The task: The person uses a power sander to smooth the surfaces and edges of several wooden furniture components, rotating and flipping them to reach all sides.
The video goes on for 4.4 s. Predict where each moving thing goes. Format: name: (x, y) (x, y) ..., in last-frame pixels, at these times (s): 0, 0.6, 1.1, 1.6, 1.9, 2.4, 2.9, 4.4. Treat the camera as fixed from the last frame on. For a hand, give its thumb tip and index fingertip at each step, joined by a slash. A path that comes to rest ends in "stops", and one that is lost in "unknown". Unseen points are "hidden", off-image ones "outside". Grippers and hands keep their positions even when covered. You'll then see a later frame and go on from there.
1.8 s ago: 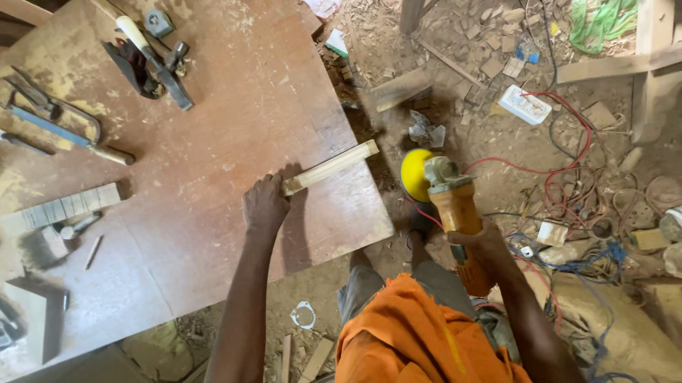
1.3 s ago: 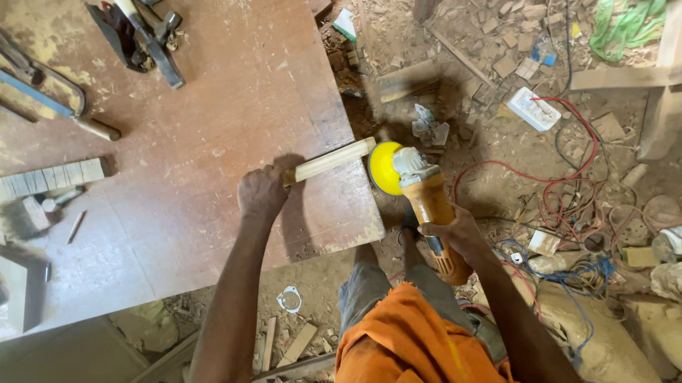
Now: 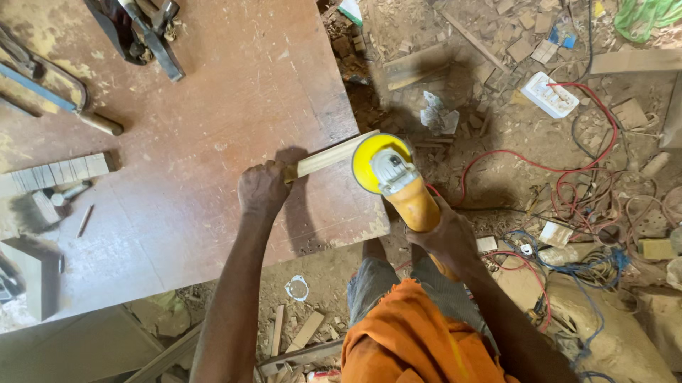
orange power sander with yellow disc: (410, 198) (413, 195) (432, 202) (423, 188) (437, 198) (415, 186) (444, 181) (428, 188)
right hand: (407, 235)/(426, 201) (409, 228)/(425, 202) (426, 234)/(432, 212) (423, 215)/(425, 201) (432, 228)/(434, 214) (413, 218)/(427, 192) (438, 206)/(442, 194) (432, 213)/(423, 208)

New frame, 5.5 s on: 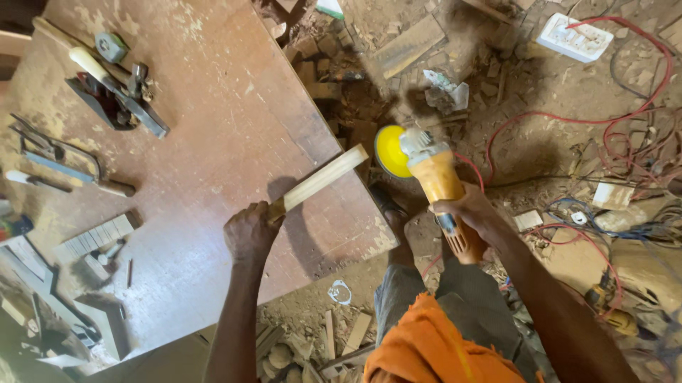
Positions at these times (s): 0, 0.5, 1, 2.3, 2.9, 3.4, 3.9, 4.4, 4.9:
orange power sander with yellow disc: (438, 182) (429, 199) (430, 199) (429, 202) (442, 211) (421, 200) (395, 195) (434, 178) (388, 202)
right hand: (434, 210)/(438, 196) (437, 219)/(428, 217) (440, 220)/(429, 216) (439, 221)/(430, 219) (453, 233)/(442, 228) (422, 236)/(429, 208) (407, 230)/(422, 192) (435, 211)/(441, 184) (399, 239)/(412, 205)

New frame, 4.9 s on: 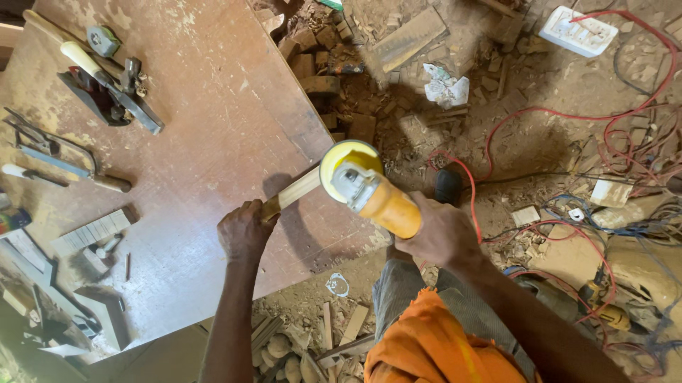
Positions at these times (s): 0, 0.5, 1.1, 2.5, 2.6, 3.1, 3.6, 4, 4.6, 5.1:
orange power sander with yellow disc: (383, 202) (417, 177) (423, 185) (562, 246) (557, 237) (527, 254) (532, 257) (557, 260) (478, 233) (400, 212)
curved wooden furniture leg: (309, 182) (312, 176) (309, 178) (261, 239) (263, 236) (272, 230) (248, 219) (242, 197) (292, 196) (291, 198)
left hand: (275, 212)/(260, 217) (277, 212)/(261, 215) (275, 213)/(260, 213) (287, 240)/(311, 238) (303, 247)/(316, 248) (275, 279)/(248, 264) (260, 249)/(241, 244) (229, 211)/(206, 197) (272, 208)/(255, 194) (279, 207)/(261, 199)
right hand: (394, 240)/(407, 205) (422, 215)/(436, 185) (427, 207)/(423, 205) (553, 266)/(537, 264) (549, 260)/(536, 253) (517, 272)/(507, 271) (522, 277)/(510, 271) (547, 283)/(533, 274) (471, 264)/(479, 249) (399, 248)/(409, 212)

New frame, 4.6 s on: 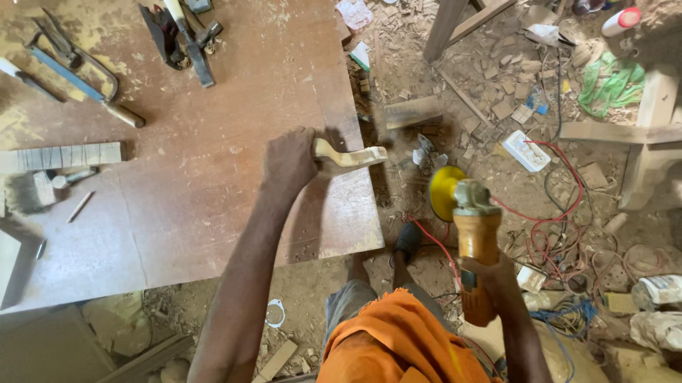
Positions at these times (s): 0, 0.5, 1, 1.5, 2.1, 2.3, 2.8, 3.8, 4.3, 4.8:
orange power sander with yellow disc: (474, 239) (426, 200) (400, 181) (400, 181) (431, 178) (423, 182) (399, 181) (402, 178) (401, 180) (409, 180)
right hand: (464, 262)/(469, 255) (418, 228)/(431, 204) (395, 209)/(410, 188) (394, 208)/(409, 188) (421, 206)/(442, 187) (414, 211)/(431, 191) (393, 209)/(408, 189) (395, 204)/(405, 189) (394, 208)/(411, 189) (402, 211)/(420, 192)

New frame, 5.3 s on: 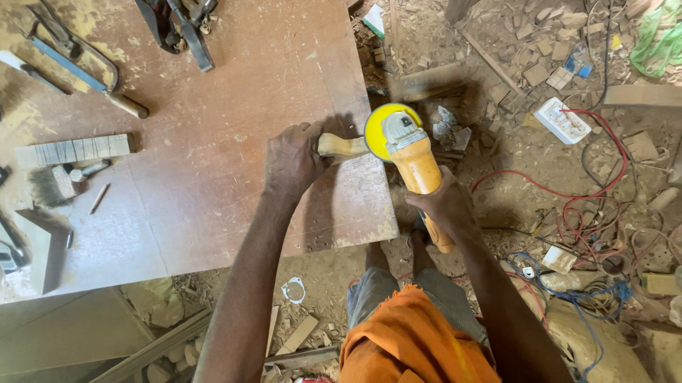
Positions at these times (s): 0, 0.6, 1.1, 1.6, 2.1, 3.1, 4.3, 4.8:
orange power sander with yellow disc: (416, 166) (424, 164) (407, 166) (425, 161) (413, 165) (433, 161) (427, 167) (430, 167)
right hand: (407, 200)/(429, 176) (416, 200)/(436, 180) (401, 201)/(418, 176) (417, 197)/(448, 171) (407, 200)/(421, 180) (426, 198)/(447, 175) (421, 204)/(446, 179) (427, 205)/(457, 182)

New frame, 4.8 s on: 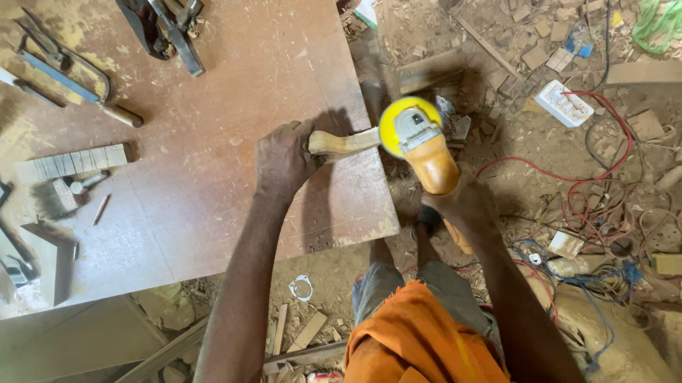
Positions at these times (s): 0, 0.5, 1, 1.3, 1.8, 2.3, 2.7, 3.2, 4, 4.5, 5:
orange power sander with yellow disc: (427, 161) (417, 166) (430, 163) (416, 164) (431, 160) (417, 163) (445, 161) (432, 164) (430, 159) (443, 168) (426, 169)
left hand: (329, 159)/(314, 128) (329, 160)/(315, 131) (329, 162)/(314, 133) (330, 162)/(317, 128) (327, 161)/(313, 132) (329, 161)/(313, 139) (325, 162)/(310, 140) (328, 158)/(308, 143) (325, 156)/(304, 148) stops
right hand: (425, 200)/(456, 175) (414, 203)/(435, 176) (424, 202)/(451, 176) (412, 203)/(435, 176) (423, 198)/(450, 174) (412, 201)/(438, 175) (433, 194)/(456, 172) (428, 197)/(442, 177) (426, 191)/(440, 170) (438, 187)/(438, 183) (422, 200)/(429, 181)

